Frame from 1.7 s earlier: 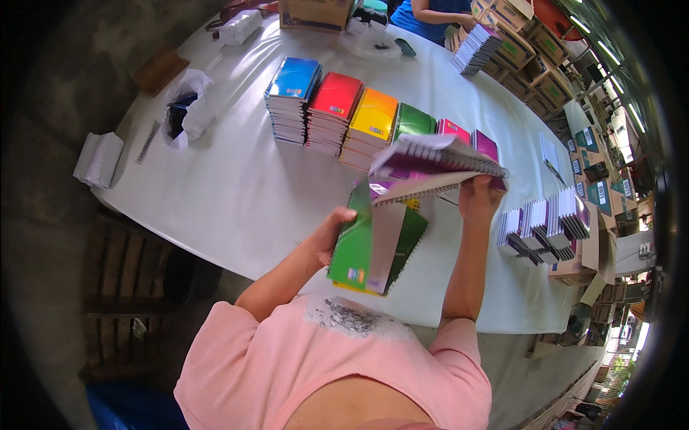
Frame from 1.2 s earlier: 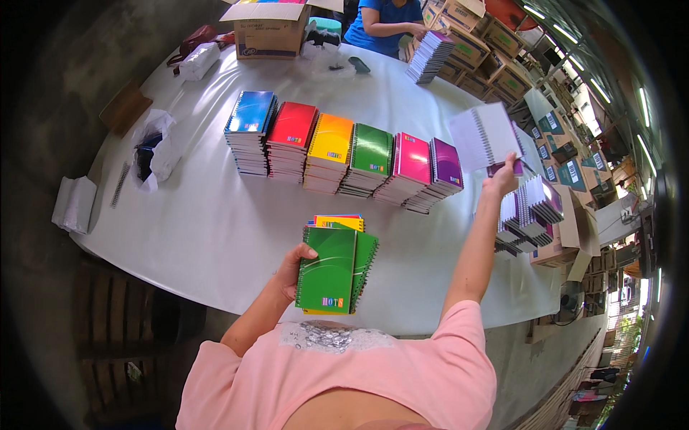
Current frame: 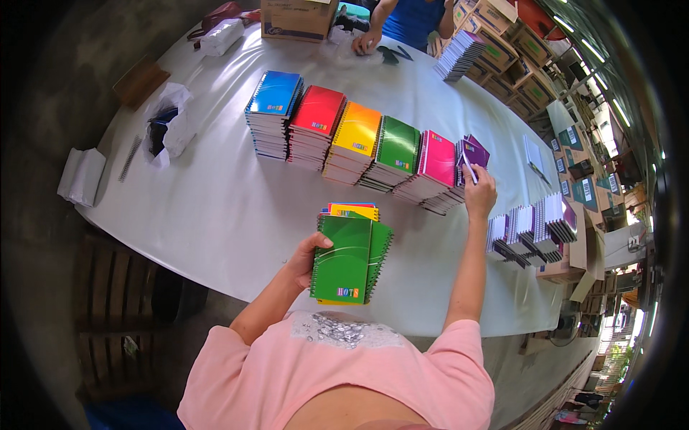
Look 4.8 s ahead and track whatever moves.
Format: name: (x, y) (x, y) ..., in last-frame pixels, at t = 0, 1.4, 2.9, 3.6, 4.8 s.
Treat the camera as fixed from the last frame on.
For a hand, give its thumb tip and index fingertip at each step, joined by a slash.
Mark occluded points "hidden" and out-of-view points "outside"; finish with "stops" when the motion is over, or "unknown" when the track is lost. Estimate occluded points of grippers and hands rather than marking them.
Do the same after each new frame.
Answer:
bundle of assorted spiral notebooks: (347, 256) (324, 272) (324, 234) (382, 271) (570, 240)
purple spiral notebooks: (472, 159) (325, 269) hidden hidden hidden
left hand: (329, 241)/(354, 237) (313, 241)/(353, 240) (324, 262)/(323, 213) (362, 286)/(374, 255) (574, 223)/(578, 213)
right hand: (468, 167)/(475, 166) (371, 280)/(346, 284) (308, 248)/(338, 231) (355, 282)/(389, 273) (575, 243)/(569, 239)

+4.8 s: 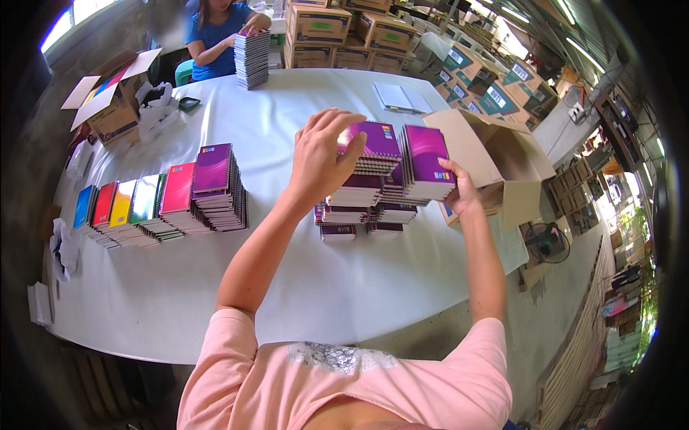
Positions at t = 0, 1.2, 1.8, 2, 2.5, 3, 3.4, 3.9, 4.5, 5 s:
bundle of assorted spiral notebooks: (427, 161) (396, 152) stops
bundle of assorted spiral notebooks: hidden hidden (73, 212) (86, 205) (64, 257) (71, 270) (82, 268) (89, 279) (91, 294) (92, 289)
red spiral notebooks: (104, 203) (104, 203) (104, 203) (104, 203) (104, 203) (121, 196) (104, 202) (102, 284) (100, 298) (102, 293)
yellow spiral notebook: (123, 202) (123, 202) (123, 202) (123, 202) (123, 202) (123, 202) (123, 202) (123, 202) (156, 297) (173, 195)
left hand: (360, 138)/(361, 119) (356, 142)/(347, 124) (44, 272)/(46, 267) (45, 270)/(47, 267) (69, 261)/(82, 251) (73, 274)/(84, 262) (85, 267)/(97, 261) (101, 281)/(115, 277) (93, 298)/(102, 288) (96, 294)/(104, 284)
right hand: (444, 159)/(435, 161) (484, 172)/(489, 164) (91, 234)/(78, 210) (100, 222)/(92, 204) (83, 272)/(69, 253) (126, 214)/(114, 199) (107, 205)/(94, 193) (106, 307)/(91, 290) (162, 309)/(156, 294) (149, 191)/(147, 175)

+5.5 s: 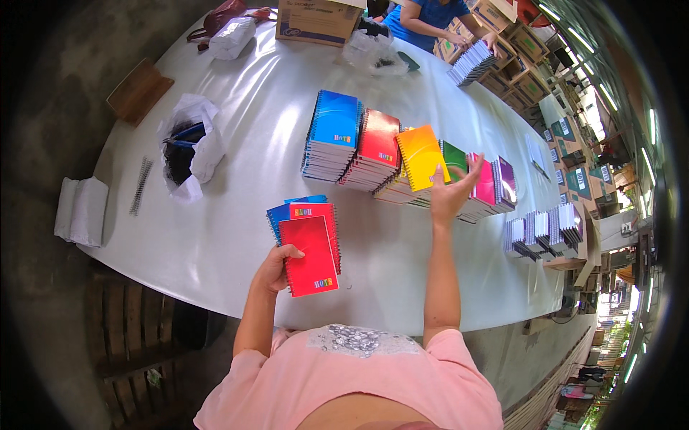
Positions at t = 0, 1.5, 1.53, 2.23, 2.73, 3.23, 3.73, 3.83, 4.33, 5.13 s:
bundle of assorted spiral notebooks: (307, 247) (355, 248) (360, 257) (395, 261) (385, 251) (404, 261) (417, 264) (418, 265) (425, 302) (413, 266)
yellow spiral notebook: (422, 157) (357, 254) (353, 259) (382, 254) (365, 250) hidden hidden hidden hidden hidden
green spiral notebooks: (455, 160) (455, 160) (455, 160) (445, 160) (420, 260) (401, 263) (413, 265) (414, 266) (412, 323) hidden
purple spiral notebooks: (506, 182) (506, 182) (506, 182) (506, 182) (506, 182) (506, 182) (499, 177) (515, 177) (456, 297) hidden
left hand: (299, 252)/(311, 240) (331, 242)/(354, 235) (335, 250)/(356, 239) (374, 257)/(388, 239) (368, 251)/(381, 233) (375, 255)/(389, 239) (391, 255)/(403, 240) (392, 254)/(405, 242) (415, 270)/(428, 265) (400, 288)/(391, 233)
right hand: (427, 167)/(455, 151) (380, 281)/(390, 250) (374, 289)/(383, 256) (447, 179)/(446, 160) (431, 274)/(425, 266) (469, 233)/(482, 189) (507, 195)/(510, 181) (519, 189)/(521, 179) (468, 278)/(462, 280) (404, 290)/(421, 241)

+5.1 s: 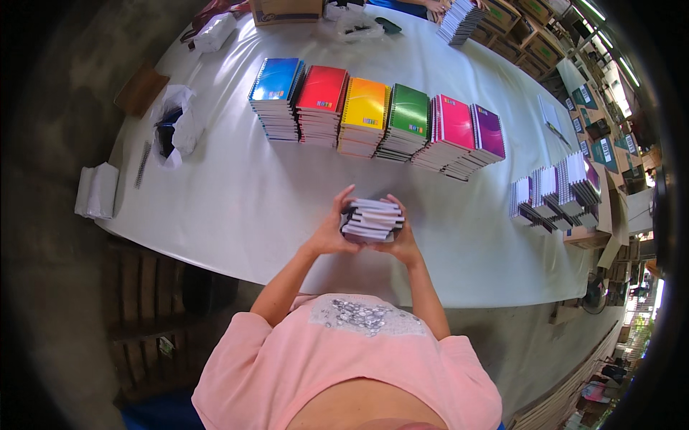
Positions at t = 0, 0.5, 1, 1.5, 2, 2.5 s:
bundle of assorted spiral notebooks: (371, 219) (376, 219) (377, 221) (376, 229) (370, 226) (449, 303)
left hand: (363, 246)/(351, 185) (376, 248)/(367, 196) (373, 246)/(366, 202) (382, 242)/(366, 207) (378, 245)/(364, 217) (450, 309)/(452, 287)
right hand: (369, 249)/(391, 196) (365, 243)/(392, 202) (374, 241)/(390, 211) (369, 238)/(392, 216) (372, 245)/(391, 214) (459, 320)/(472, 293)

